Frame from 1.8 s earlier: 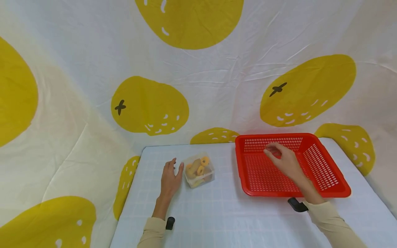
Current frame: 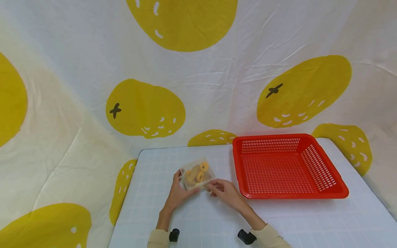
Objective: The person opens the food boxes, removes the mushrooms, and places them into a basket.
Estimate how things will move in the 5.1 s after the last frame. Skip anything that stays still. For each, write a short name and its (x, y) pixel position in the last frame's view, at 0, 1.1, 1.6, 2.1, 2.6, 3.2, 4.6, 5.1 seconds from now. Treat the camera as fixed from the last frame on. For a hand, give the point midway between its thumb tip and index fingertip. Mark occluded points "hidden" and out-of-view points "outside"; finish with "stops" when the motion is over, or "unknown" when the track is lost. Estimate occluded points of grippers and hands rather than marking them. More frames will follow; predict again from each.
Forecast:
large tan mushroom: (194, 172) (194, 172) (194, 172) (194, 172) (194, 172) (194, 172) (197, 174) (214, 164)
left hand: (189, 180) (190, 182) (190, 181) (192, 183) (190, 183) (183, 172) stops
right hand: (207, 189) (200, 181) (202, 168) (202, 151) (203, 147) (199, 164) (199, 174) (215, 164)

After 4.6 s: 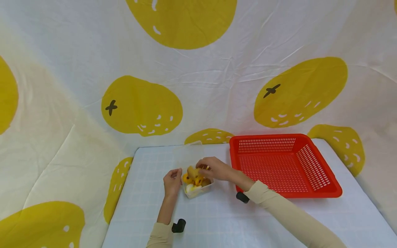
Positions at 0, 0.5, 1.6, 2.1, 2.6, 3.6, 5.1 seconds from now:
large tan mushroom: (195, 172) (211, 163) (245, 160) (247, 171) (248, 174) (252, 174) (252, 174)
right hand: (196, 172) (212, 163) (248, 160) (250, 171) (254, 173) (227, 160) (195, 181)

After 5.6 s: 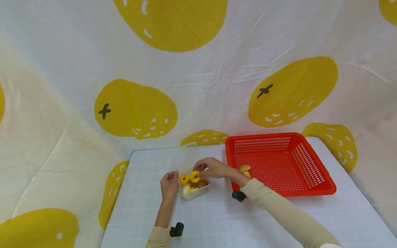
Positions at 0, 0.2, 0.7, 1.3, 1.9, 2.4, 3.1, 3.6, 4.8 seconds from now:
orange-yellow funnel-cap mushroom: (195, 177) (200, 173) (218, 159) (236, 148) (240, 154) (238, 161) stops
right hand: (195, 176) (201, 171) (221, 159) (239, 148) (243, 154) (240, 161) (234, 156) (221, 156) (190, 182)

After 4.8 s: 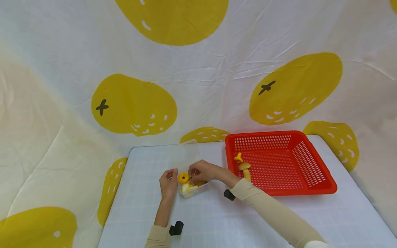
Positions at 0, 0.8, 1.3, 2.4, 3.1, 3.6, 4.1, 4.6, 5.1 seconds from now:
pale yellow trumpet mushroom: (187, 187) (187, 186) (192, 178) (225, 152) (242, 148) (247, 153) (247, 156) (248, 159) (248, 159)
right hand: (190, 180) (190, 187) (195, 180) (229, 155) (247, 152) (252, 156) (251, 159) (250, 156) (237, 154)

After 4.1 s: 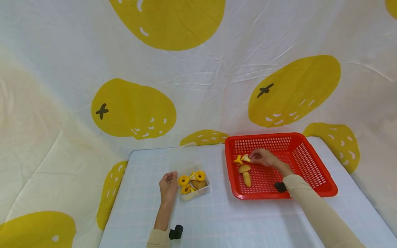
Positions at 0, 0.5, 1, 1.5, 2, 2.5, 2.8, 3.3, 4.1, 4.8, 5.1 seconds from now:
orange-yellow funnel-cap mushroom: (200, 176) (200, 176) (200, 176) (200, 176) (200, 176) (200, 176) (200, 176) (199, 174) (209, 164) (234, 152) (242, 151)
right hand: (251, 161) (250, 158) (236, 156) (216, 159) (201, 169) (199, 174) (199, 178) (197, 174) (210, 162) (236, 152) (245, 150)

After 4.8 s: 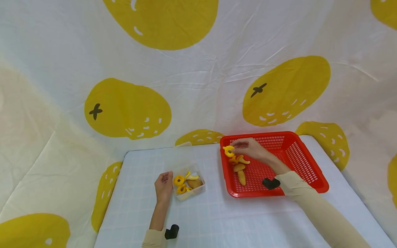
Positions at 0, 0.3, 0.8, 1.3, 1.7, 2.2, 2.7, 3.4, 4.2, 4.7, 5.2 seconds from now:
orange-yellow funnel-cap mushroom: (229, 151) (237, 150) (247, 152) (247, 157) (255, 159) stops
pale yellow trumpet mushroom: (190, 177) (190, 177) (190, 177) (190, 177) (190, 177) (190, 177) (190, 177) (190, 177) (191, 176) (191, 176) (198, 167)
right hand: (231, 151) (240, 149) (249, 151) (249, 157) (246, 151) (230, 150) (209, 157) (191, 171) (185, 182) (186, 173) (198, 163)

